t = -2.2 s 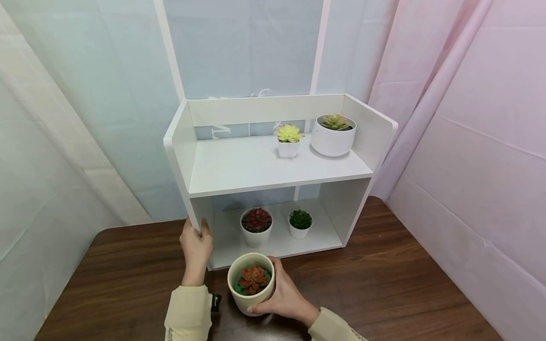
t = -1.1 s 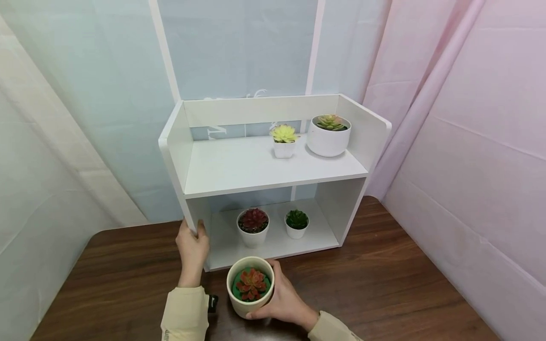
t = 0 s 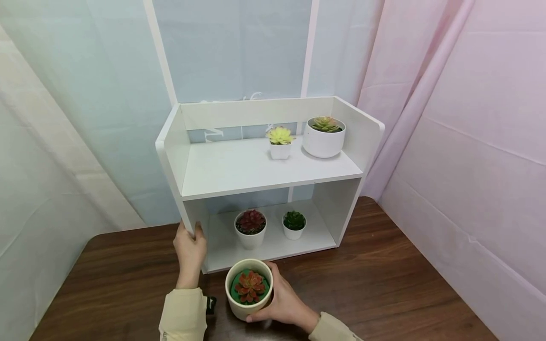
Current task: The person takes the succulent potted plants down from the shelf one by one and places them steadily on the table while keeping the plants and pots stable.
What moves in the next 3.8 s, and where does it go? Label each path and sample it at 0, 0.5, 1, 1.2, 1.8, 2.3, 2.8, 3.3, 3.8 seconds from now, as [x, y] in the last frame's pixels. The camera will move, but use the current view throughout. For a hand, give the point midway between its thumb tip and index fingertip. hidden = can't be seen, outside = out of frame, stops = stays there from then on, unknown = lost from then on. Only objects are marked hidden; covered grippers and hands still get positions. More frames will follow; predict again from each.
right hand: [256, 290] [261, 283] [270, 260] [271, 251] [287, 202] [288, 185] [294, 164] [291, 159] [290, 155]

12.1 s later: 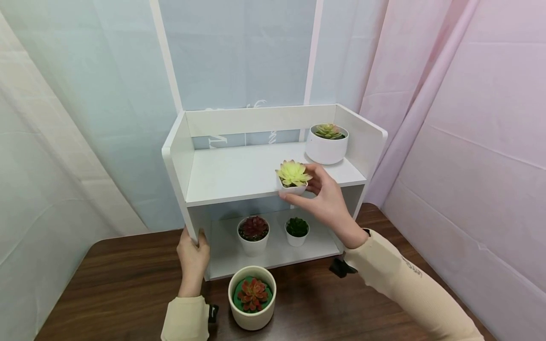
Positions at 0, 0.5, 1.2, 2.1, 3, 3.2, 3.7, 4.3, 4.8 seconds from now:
small white square pot with yellow-green succulent: [293, 179] [293, 187] [296, 200] [296, 223] [299, 243] [299, 247] [296, 257] [296, 263] [296, 268]
right hand: [295, 183] [295, 191] [298, 202] [298, 226] [301, 248] [300, 252] [298, 260] [298, 268] [297, 272]

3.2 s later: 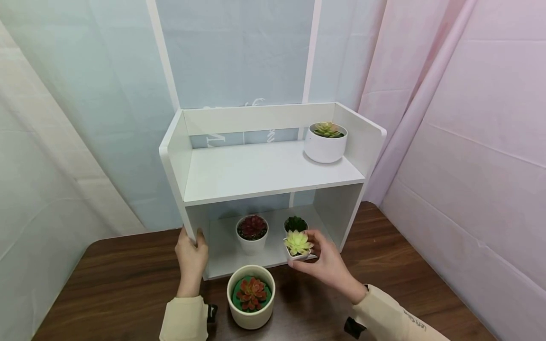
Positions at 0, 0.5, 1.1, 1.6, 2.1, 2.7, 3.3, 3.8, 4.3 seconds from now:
small white square pot with yellow-green succulent: [298, 246] [295, 256] [295, 262] [295, 267] [295, 270] [293, 276] [292, 280] stops
right hand: [299, 251] [297, 260] [297, 267] [296, 271] [296, 275] [294, 280] [293, 284] [292, 288] [292, 288]

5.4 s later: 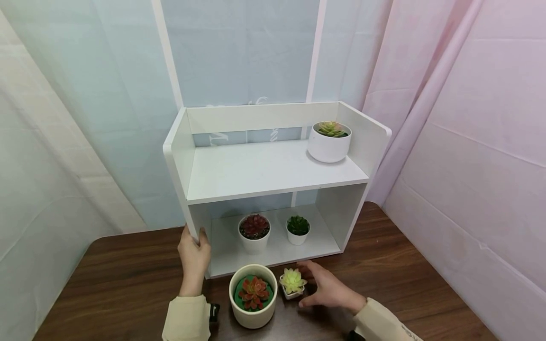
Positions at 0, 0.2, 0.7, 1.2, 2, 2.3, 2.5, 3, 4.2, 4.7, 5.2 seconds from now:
right hand: [302, 286] [307, 284] [313, 267] [317, 246] [322, 224] unknown

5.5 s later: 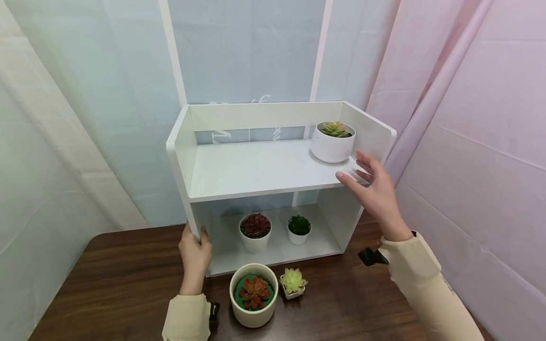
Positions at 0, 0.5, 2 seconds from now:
right hand: [354, 163] [353, 158] [348, 147]

